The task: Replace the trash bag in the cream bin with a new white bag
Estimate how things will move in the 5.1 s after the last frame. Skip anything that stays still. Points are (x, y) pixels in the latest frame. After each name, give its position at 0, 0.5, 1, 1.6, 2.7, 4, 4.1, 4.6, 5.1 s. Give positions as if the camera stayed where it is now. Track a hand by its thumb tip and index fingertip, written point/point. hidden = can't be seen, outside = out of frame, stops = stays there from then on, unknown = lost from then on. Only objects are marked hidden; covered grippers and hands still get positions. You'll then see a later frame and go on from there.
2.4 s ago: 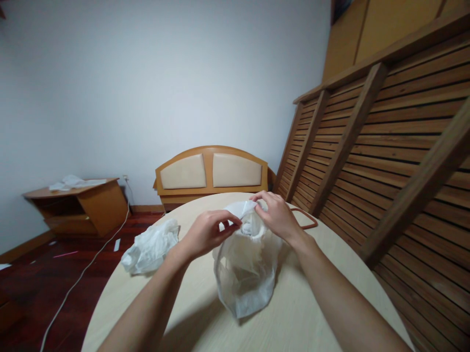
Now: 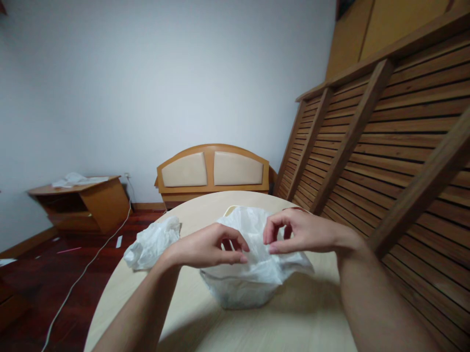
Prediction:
white plastic trash bag: (251, 264) (249, 254) (244, 230) (245, 228) (253, 243) (254, 235) (255, 238) (253, 224) (272, 242)
small cream bin: (234, 217) (234, 217) (242, 227) (237, 225) (237, 225) (226, 207) (227, 207) (235, 227) (240, 229)
left hand: (247, 259)/(249, 254) (231, 231)/(225, 218) (230, 222)/(224, 203) (222, 221)/(218, 206) (243, 216)/(247, 210) (226, 218)/(228, 216) (228, 218)/(230, 217) (233, 219)/(235, 220) (239, 230)/(241, 231)
right hand: (267, 250)/(268, 247) (261, 237)/(263, 221) (260, 216)/(257, 206) (268, 206)/(261, 197) (255, 215)/(252, 214) (269, 209)/(264, 205) (260, 217)/(259, 204) (248, 232)/(251, 211) (266, 229)/(253, 195)

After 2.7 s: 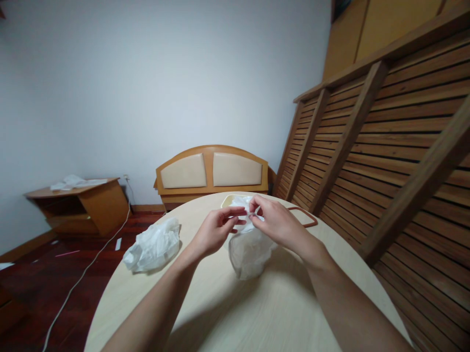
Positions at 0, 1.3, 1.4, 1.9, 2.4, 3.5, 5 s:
white plastic trash bag: (251, 242) (253, 235) (254, 238) (252, 224) (271, 241) (279, 239) (282, 256)
small cream bin: (232, 207) (225, 208) (226, 208) (234, 227) (239, 229) (240, 231) (242, 232)
left hand: (241, 216)/(245, 210) (224, 218)/(227, 217) (227, 218)/(229, 217) (232, 220)/(234, 220) (238, 230)/(239, 231) (236, 226)/(236, 227) (238, 229)/(242, 229)
right hand: (254, 215)/(251, 214) (268, 209)/(262, 206) (258, 217)/(258, 205) (246, 233)/(249, 211) (264, 229)/(252, 196) (274, 212)/(253, 201) (261, 220)/(250, 215)

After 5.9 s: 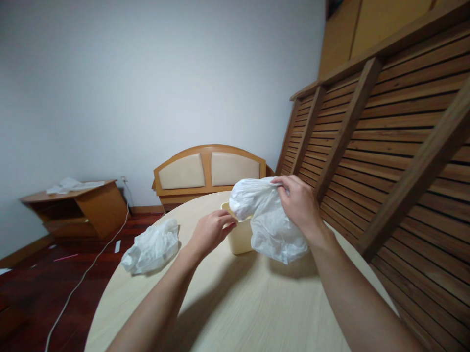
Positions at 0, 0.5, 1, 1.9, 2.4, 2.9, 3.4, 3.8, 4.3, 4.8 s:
white plastic trash bag: (270, 217) (279, 220) (279, 257) (262, 261) (248, 265) (246, 245) (244, 248) (246, 259) (246, 265) (214, 258)
small cream bin: (240, 233) (234, 223) (227, 215) (230, 212) stops
left hand: (234, 225)/(236, 225) (224, 218)/(227, 219) (216, 212)/(219, 214) (241, 227)/(233, 199) (210, 253)/(224, 238) (226, 264)/(229, 237) (229, 269)/(226, 255) (245, 279)/(240, 256) (255, 296)/(252, 250) (249, 287)/(241, 252)
right hand: (281, 185)/(270, 183) (284, 185)/(272, 184) (266, 215)/(253, 216) (246, 226)/(235, 224) (246, 258)/(229, 228) (283, 242)/(261, 228) (288, 254)/(269, 227) (264, 248)/(257, 236) (259, 281)/(251, 242) (262, 273)/(250, 253)

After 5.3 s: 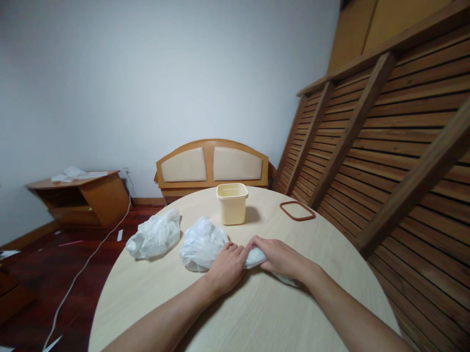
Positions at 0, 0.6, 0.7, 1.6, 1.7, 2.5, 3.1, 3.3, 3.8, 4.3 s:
white plastic trash bag: (211, 246) (206, 242) (206, 243) (203, 241) stops
left hand: (245, 265)/(252, 247) (249, 265)/(242, 239) (248, 262)/(245, 234) (240, 248)/(242, 250) (239, 248)/(242, 249) (238, 250)/(242, 252) (242, 251)/(250, 245) (244, 250)/(252, 246) (243, 254)/(239, 257) (243, 250)/(237, 251)
right hand: (263, 262)/(250, 251) (268, 251)/(250, 238) (267, 253)/(249, 240) (268, 248)/(257, 247) (264, 250)/(255, 244) (247, 248)/(248, 252) (247, 250)/(245, 254) stops

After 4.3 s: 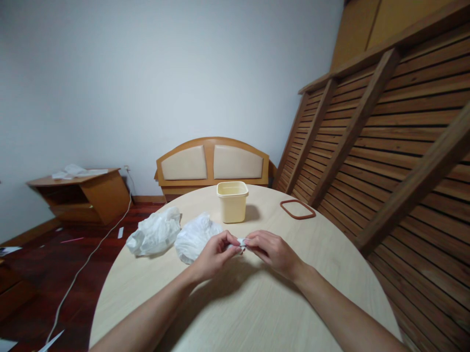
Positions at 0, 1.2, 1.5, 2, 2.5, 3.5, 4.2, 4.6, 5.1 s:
left hand: (243, 248)/(237, 248) (235, 254)/(244, 237) (238, 252)/(242, 239) (237, 248)/(238, 236) (237, 246)/(240, 233) (242, 246)/(238, 232) (239, 246)/(240, 241) (242, 247)/(246, 235) (241, 243)/(241, 232)
right hand: (248, 249)/(244, 248) (247, 250)/(236, 250) (248, 247)/(238, 248) (244, 249)/(237, 249) (240, 256)/(232, 241) (241, 252)/(232, 236) (246, 247)/(241, 236) (249, 242)/(247, 238) (246, 242)/(239, 237)

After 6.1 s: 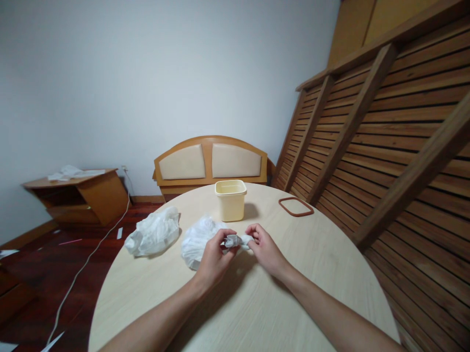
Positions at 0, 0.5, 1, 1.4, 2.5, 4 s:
left hand: (238, 246)/(237, 237) (238, 250)/(241, 241) (235, 238)/(233, 235) (233, 260)/(244, 253) (236, 241)/(242, 238) (239, 242)/(233, 237)
right hand: (248, 242)/(246, 236) (245, 247)/(239, 239) (247, 244)/(243, 237) (252, 260)/(242, 251) (242, 252)/(235, 255) (246, 255)/(239, 257)

